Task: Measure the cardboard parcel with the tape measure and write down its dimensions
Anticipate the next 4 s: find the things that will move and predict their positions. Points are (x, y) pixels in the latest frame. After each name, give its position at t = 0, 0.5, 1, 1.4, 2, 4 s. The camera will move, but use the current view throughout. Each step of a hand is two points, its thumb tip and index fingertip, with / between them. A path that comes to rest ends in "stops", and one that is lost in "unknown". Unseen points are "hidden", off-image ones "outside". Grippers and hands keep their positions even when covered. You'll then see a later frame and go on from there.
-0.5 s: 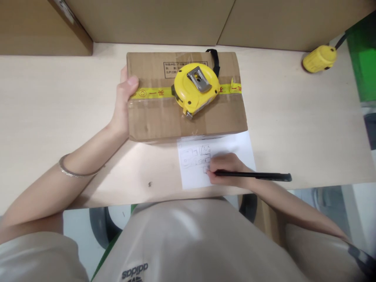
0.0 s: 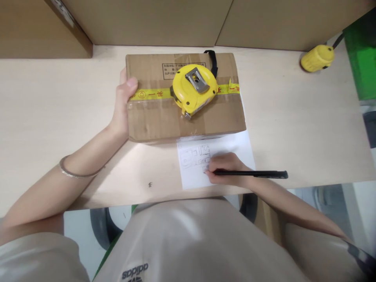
small cardboard parcel with yellow tape: hidden (185, 97) (186, 100) (187, 102) (189, 109) (185, 98)
yellow tape measure with metal clip and black strap: (194, 89) (194, 89) (194, 89) (194, 98) (149, 88) hidden
black pen: (248, 173) (256, 160) (201, 157) stops
right hand: (210, 170)/(220, 177) (213, 166)/(227, 171) (211, 169)/(232, 163) (189, 119)/(186, 86) (129, 94)/(114, 59) unknown

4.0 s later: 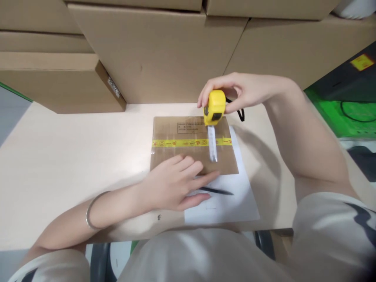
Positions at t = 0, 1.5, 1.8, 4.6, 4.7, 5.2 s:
small cardboard parcel with yellow tape: (193, 145) (193, 145) (193, 145) (197, 143) (193, 139) (192, 135)
yellow tape measure with metal clip and black strap: hidden (209, 98) (223, 138) (218, 76) (231, 96) (189, 148)
left hand: (210, 198)/(220, 174) (209, 200)/(217, 173) (213, 205)/(216, 179) (160, 149)/(152, 108) (152, 126)/(156, 109) (158, 120)/(168, 127)

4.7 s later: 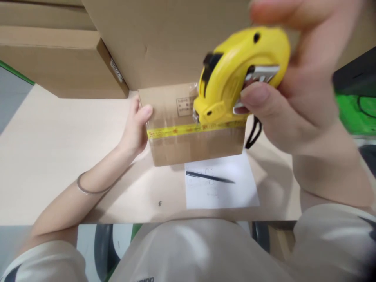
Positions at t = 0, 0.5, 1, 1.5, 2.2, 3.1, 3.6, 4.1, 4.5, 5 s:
yellow tape measure with metal clip and black strap: (242, 74) (193, 138) stops
black pen: (210, 178) (210, 178) (219, 182) (253, 195) (254, 188) (252, 183) (247, 187) (248, 190) (255, 192) (246, 191)
left hand: (155, 109)/(160, 93) (161, 106)/(171, 116) (161, 104)/(176, 111) (164, 108)/(177, 114) (158, 102)/(177, 106) unknown
right hand: (231, 85)/(233, 12) (211, 144)/(212, 135) (234, 183)/(237, 190) (229, 183)/(216, 194) (212, 180)/(221, 182) (216, 183)/(226, 188) (212, 186)/(222, 191) (215, 186)/(225, 192) (217, 186)/(228, 191) (212, 188)/(222, 194)

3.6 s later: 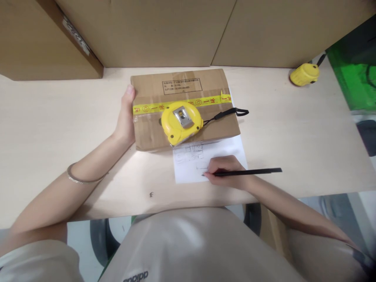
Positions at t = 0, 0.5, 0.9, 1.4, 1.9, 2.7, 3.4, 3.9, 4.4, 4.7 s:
small cardboard parcel with yellow tape: (183, 108) (183, 108) (184, 108) (184, 108) (182, 109) (175, 113) (178, 114) (179, 113) (182, 115) (184, 117)
yellow tape measure with metal clip and black strap: (182, 122) (182, 122) (182, 122) (182, 122) (182, 122) (184, 131) (194, 96) (263, 94) (187, 112) (222, 144)
black pen: (243, 172) (243, 176) (250, 177) (241, 177) (244, 164) (192, 171) stops
left hand: (131, 81)/(157, 83) (133, 81)/(162, 87) (132, 81)/(164, 87) (129, 82)/(160, 88) (128, 88)/(148, 84) (145, 108)/(142, 80) (140, 108)/(147, 90) (139, 103)/(147, 90) unknown
right hand: (206, 173)/(216, 178) (209, 173)/(219, 178) (211, 173)/(222, 178) (205, 176)/(216, 181) (209, 177)/(223, 182) (178, 153)/(176, 109) (183, 110)/(179, 87) (250, 109)/(250, 89) (168, 114)/(148, 99) (226, 149)/(210, 150)

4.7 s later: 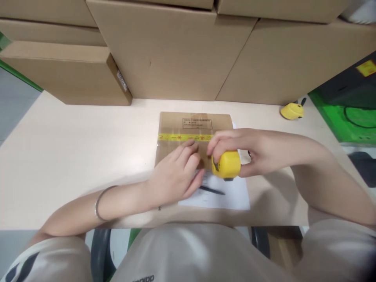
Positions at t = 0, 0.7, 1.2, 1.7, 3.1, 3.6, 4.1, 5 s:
small cardboard parcel with yellow tape: (197, 140) (197, 139) (197, 138) hidden (211, 138) (210, 139) (203, 136) (199, 136)
yellow tape measure with metal clip and black strap: (227, 164) (212, 96) (230, 167) (248, 121) (294, 121) hidden hidden (208, 137)
black pen: (206, 189) (206, 189) (206, 189) (206, 189) (206, 189) (206, 189) (206, 189) (199, 185)
left hand: (206, 175)/(204, 164) (209, 192)/(221, 164) (204, 173)/(200, 160) unknown
right hand: (230, 167)/(217, 167) (212, 103)/(200, 97) (241, 167)/(225, 168) (250, 120)/(244, 121) (285, 138)/(280, 120) unknown

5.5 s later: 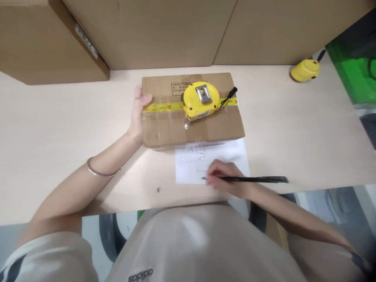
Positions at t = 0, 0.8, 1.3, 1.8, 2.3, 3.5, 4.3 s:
small cardboard parcel with yellow tape: (192, 110) (192, 114) (192, 114) (192, 113) (192, 114) (191, 117) (192, 120)
yellow tape measure with metal clip and black strap: (201, 100) (201, 100) (201, 100) (201, 100) (201, 100) (204, 110) (167, 102)
black pen: (245, 179) (243, 191) (240, 189) (239, 189) (231, 185) (201, 165) (201, 165)
left hand: (150, 95)/(149, 89) (152, 97)/(152, 91) (151, 98)/(151, 91) (152, 97)/(153, 92) (151, 98)/(153, 90) (151, 100)/(159, 90) (137, 95)/(155, 94)
right hand: (209, 178)/(214, 179) (206, 181)/(212, 186) (207, 180)/(212, 186) (205, 180)/(211, 186) (199, 183)/(204, 186) (204, 117)/(203, 97) (159, 114)/(152, 94)

